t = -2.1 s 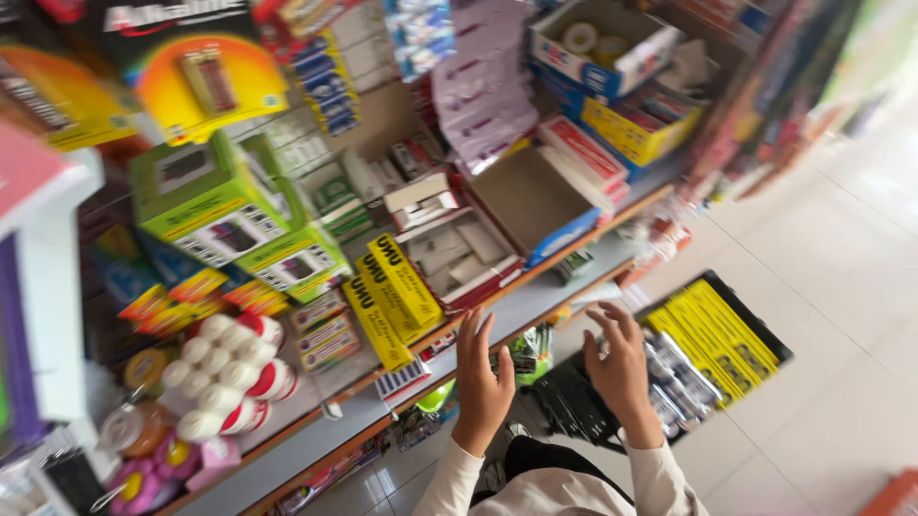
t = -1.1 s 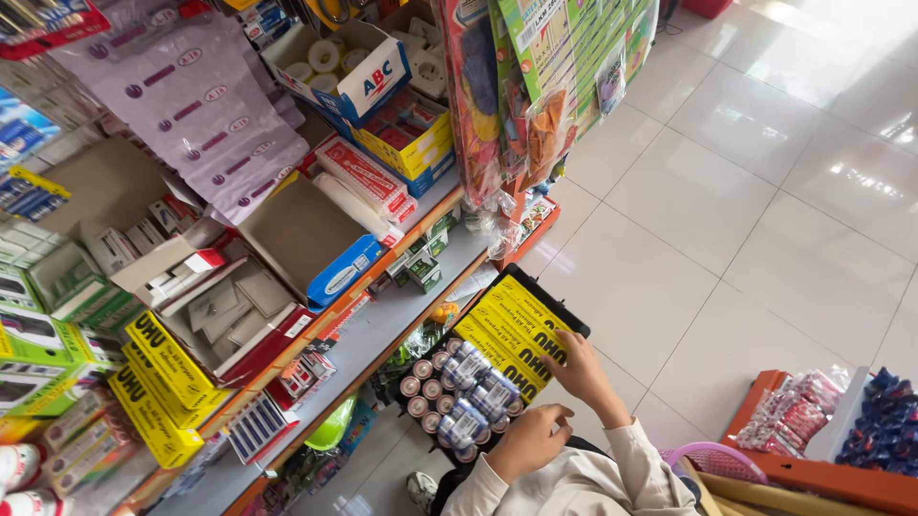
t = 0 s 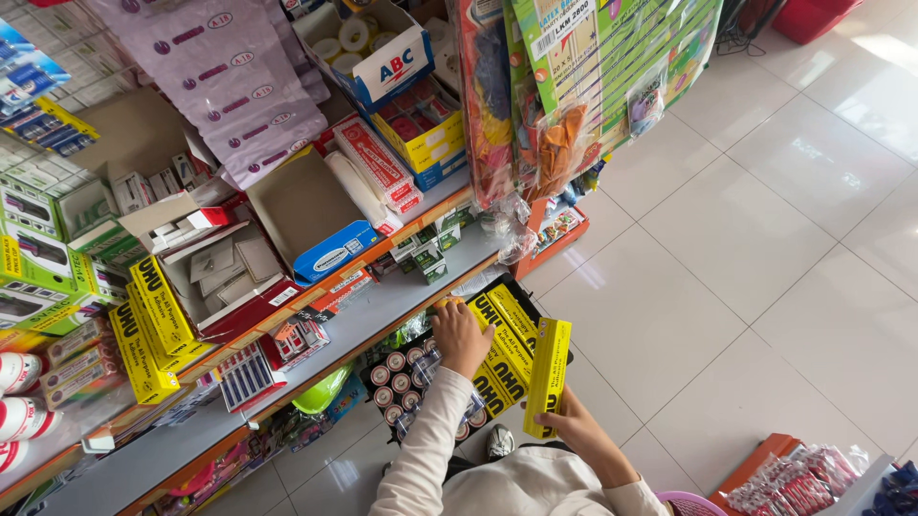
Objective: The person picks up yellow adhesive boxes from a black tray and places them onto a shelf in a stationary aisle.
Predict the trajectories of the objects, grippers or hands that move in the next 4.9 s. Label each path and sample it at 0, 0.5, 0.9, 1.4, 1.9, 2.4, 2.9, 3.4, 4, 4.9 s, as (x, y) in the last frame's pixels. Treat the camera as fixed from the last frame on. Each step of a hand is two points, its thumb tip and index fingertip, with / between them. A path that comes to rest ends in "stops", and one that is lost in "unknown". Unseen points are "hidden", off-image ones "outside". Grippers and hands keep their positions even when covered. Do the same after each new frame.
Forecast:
yellow UHU adhesive box: (546, 377) (546, 370) (483, 332) (306, 375) (266, 398) (156, 339) (163, 313) (186, 309) (183, 308) (174, 312)
yellow UHU adhesive box: (499, 337) (480, 340) (395, 364) (206, 446) (120, 458) (120, 405) (113, 368) (124, 357) (119, 351) (149, 330)
left hand: (494, 323)/(461, 311) (486, 323)/(472, 310) (340, 347)/(350, 350) (133, 490)/(155, 473) outside/(80, 505) (90, 464)/(97, 451) (103, 408)/(110, 399) (118, 397)/(121, 386) (112, 390)/(113, 373) (240, 461)/(227, 446)
right hand: (536, 419)/(535, 383) (541, 412)/(539, 377) (488, 388)/(487, 345) (332, 404)/(337, 363) (250, 358)/(240, 353) (99, 335)/(124, 323) (111, 309)/(131, 301) (145, 297)/(155, 292) (126, 301)/(133, 291) (288, 452)/(278, 449)

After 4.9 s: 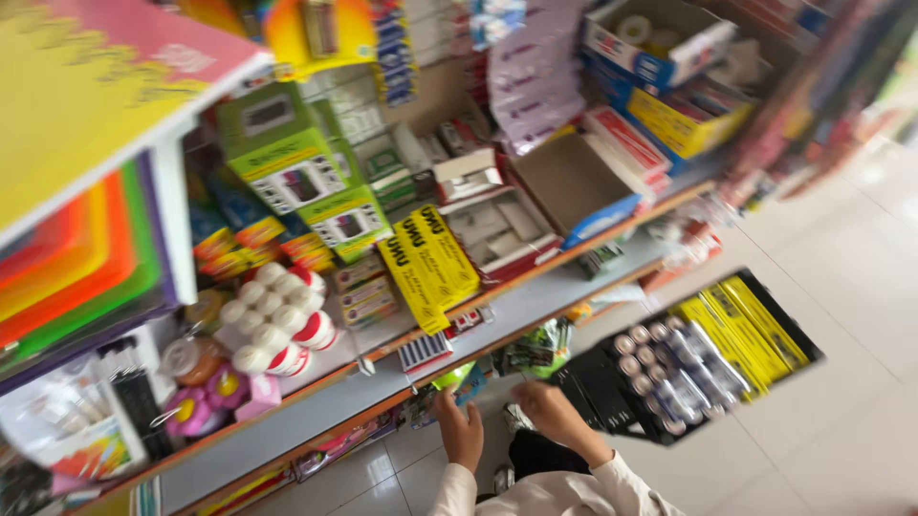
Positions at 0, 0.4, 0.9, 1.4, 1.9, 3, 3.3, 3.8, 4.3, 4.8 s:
yellow UHU adhesive box: (746, 331) (746, 331) (746, 331) (746, 331) (746, 331) (739, 303) (747, 299) (729, 305) (723, 307) (751, 303)
yellow UHU adhesive box: (765, 320) (765, 320) (765, 320) (765, 320) (765, 320) (765, 320) (765, 320) (760, 309) (773, 304) (786, 306)
left hand: (469, 400)/(457, 383) (530, 464)/(526, 465) (656, 454)/(646, 446) (802, 410)/(778, 397) (700, 305)/(692, 292) (756, 289)/(725, 277) (782, 295)/(750, 285) (764, 308)/(726, 292) (761, 321)/(713, 302) (781, 328)/(747, 297)
right hand: (526, 397)/(512, 393) (617, 479)/(613, 470) (745, 459)/(738, 451) (860, 352)/(847, 341) (727, 330)/(717, 313) (744, 284)/(735, 274) (776, 265)/(755, 264) (766, 315)/(769, 305) (768, 317)/(781, 291) (814, 265)/(787, 284)

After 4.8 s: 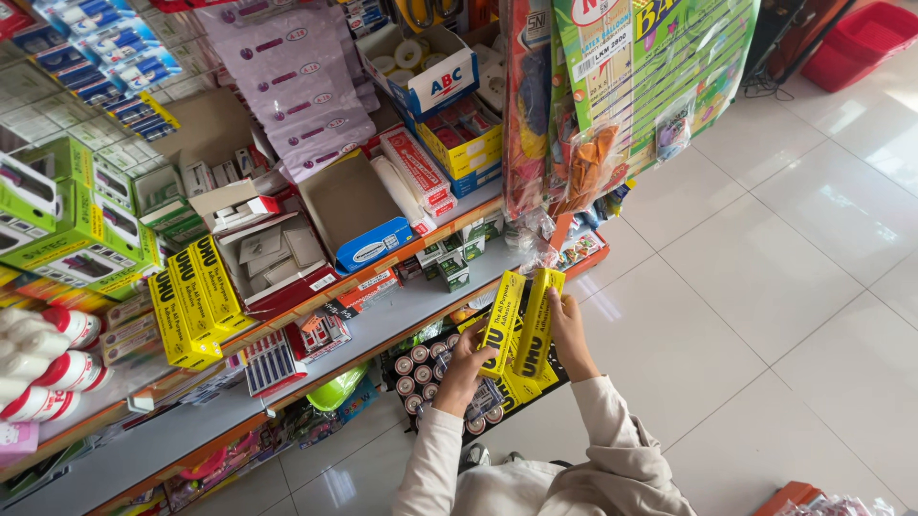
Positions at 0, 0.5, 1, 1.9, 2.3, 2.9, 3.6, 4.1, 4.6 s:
yellow UHU adhesive box: (502, 324) (463, 329) (352, 380) (190, 390) (197, 327) (216, 310) (157, 303) (168, 290) (167, 295)
yellow UHU adhesive box: (538, 324) (536, 321) (444, 319) (214, 325) (198, 287) (203, 286) (202, 284) (208, 278) (198, 283)
left hand: (503, 350)/(491, 320) (431, 344)/(424, 332) (296, 372)/(317, 380) (130, 355)/(158, 357) (140, 293)/(162, 303) (170, 272)/(182, 291) (175, 352)/(130, 302) (183, 337)/(149, 297) (189, 345)/(147, 305)
right hand: (549, 286)/(540, 303) (565, 304)/(570, 303) (469, 336)/(470, 325) (213, 357)/(239, 327) (201, 304)/(219, 286) (198, 302)/(213, 291) (195, 300)/(200, 279) (201, 297)/(206, 277) (201, 296)/(198, 284)

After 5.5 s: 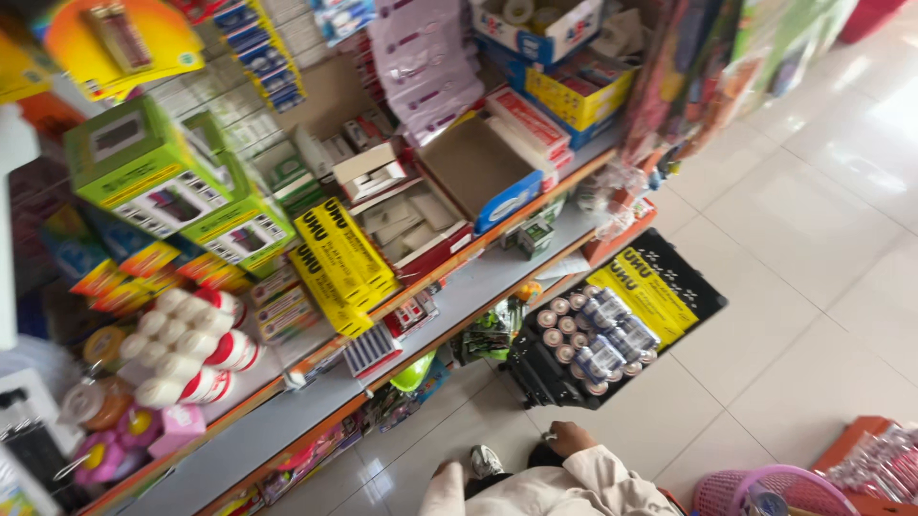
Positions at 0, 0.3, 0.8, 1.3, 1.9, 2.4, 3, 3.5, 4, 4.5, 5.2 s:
yellow UHU adhesive box: (633, 307) (633, 307) (633, 307) (633, 307) (633, 307) (630, 300) (651, 287) (660, 276) (624, 290) (531, 322) (373, 393)
yellow UHU adhesive box: (654, 291) (654, 291) (654, 291) (654, 291) (645, 282) (655, 283) (677, 276) (716, 259) (699, 265) (613, 282) (399, 330)
left hand: (479, 461)/(468, 468) (491, 461)/(488, 469) (497, 333)/(494, 332) (620, 258)/(620, 248) (617, 269)/(611, 264) (623, 273)/(614, 265) (644, 261)/(634, 238) (687, 272)/(661, 267) (644, 274)/(622, 274) (537, 314)/(526, 307) (367, 399)/(370, 382)
right hand: (546, 438)/(550, 431) (618, 462)/(619, 472) (712, 346)/(706, 342) (685, 284)/(679, 267) (646, 299)/(659, 282) (649, 299)/(663, 284) (658, 288)/(663, 273) (703, 234)/(688, 260) (708, 255)/(678, 269) (616, 274)/(602, 287) (406, 349)/(406, 322)

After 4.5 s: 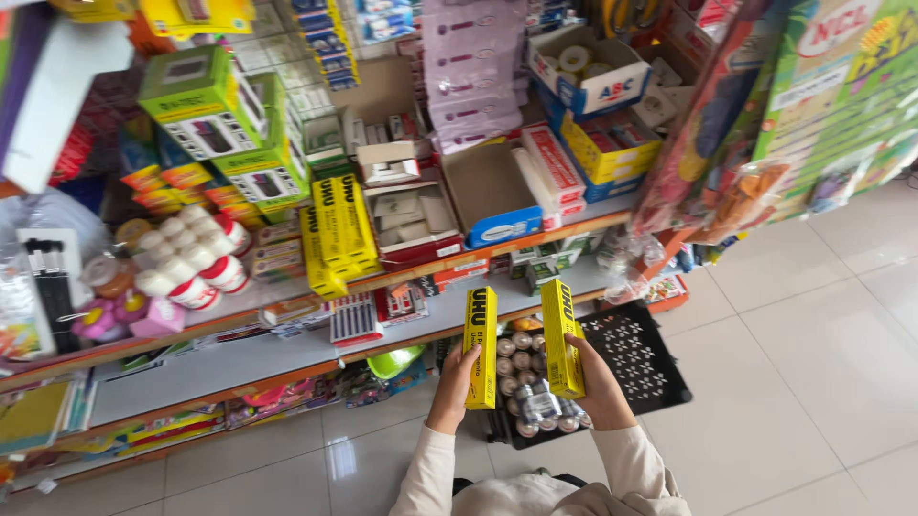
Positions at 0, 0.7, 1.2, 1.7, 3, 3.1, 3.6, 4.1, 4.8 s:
yellow UHU adhesive box: (479, 348) (311, 357) (273, 352) (261, 305) (328, 221) (338, 221) (340, 206) (344, 212) (353, 216)
yellow UHU adhesive box: (562, 338) (355, 308) (310, 253) (315, 243) stops
left hand: (480, 341)/(480, 333) (303, 357)/(315, 346) (263, 353)/(276, 340) (252, 305)/(266, 295) (328, 228)/(328, 219) (337, 223)/(331, 213) (339, 212)/(336, 202) (346, 216)/(344, 223) (331, 245)/(329, 227)
right hand: (565, 332)/(555, 340) (346, 327)/(360, 306) (305, 285)/(321, 264) (307, 266)/(318, 259) (326, 238)/(336, 213) (328, 233)/(337, 211) (344, 220)/(349, 198) (341, 221)/(350, 202) (371, 258)/(376, 245)

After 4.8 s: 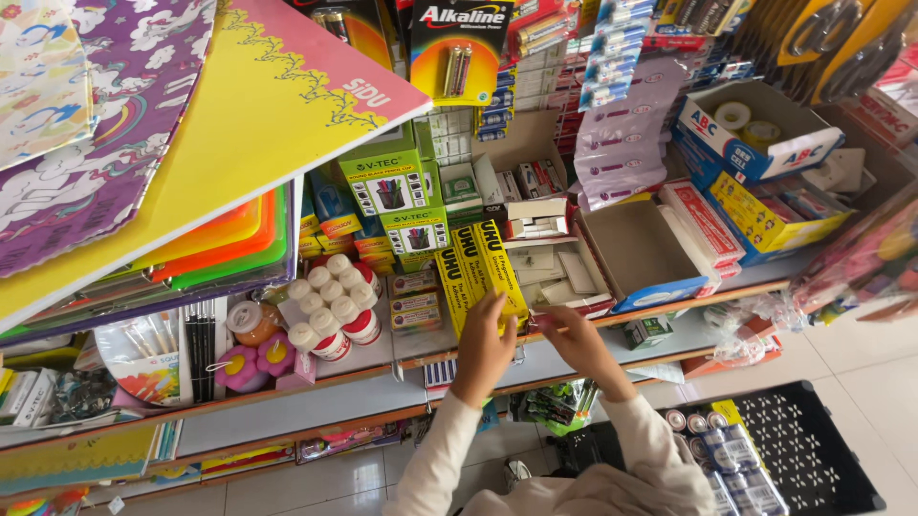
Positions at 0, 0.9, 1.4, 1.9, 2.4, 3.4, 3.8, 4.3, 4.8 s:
yellow UHU adhesive box: (744, 443) (744, 443) (744, 443) (744, 443) (744, 443) (744, 465) (774, 461) (834, 432) (784, 484)
left hand: (515, 314)/(505, 291) outside outside outside (605, 419)/(609, 405) (724, 411)/(715, 415) (765, 423)/(740, 400) (861, 480)/(804, 438) (781, 503)/(731, 452)
right hand: (536, 323)/(536, 307) outside unknown

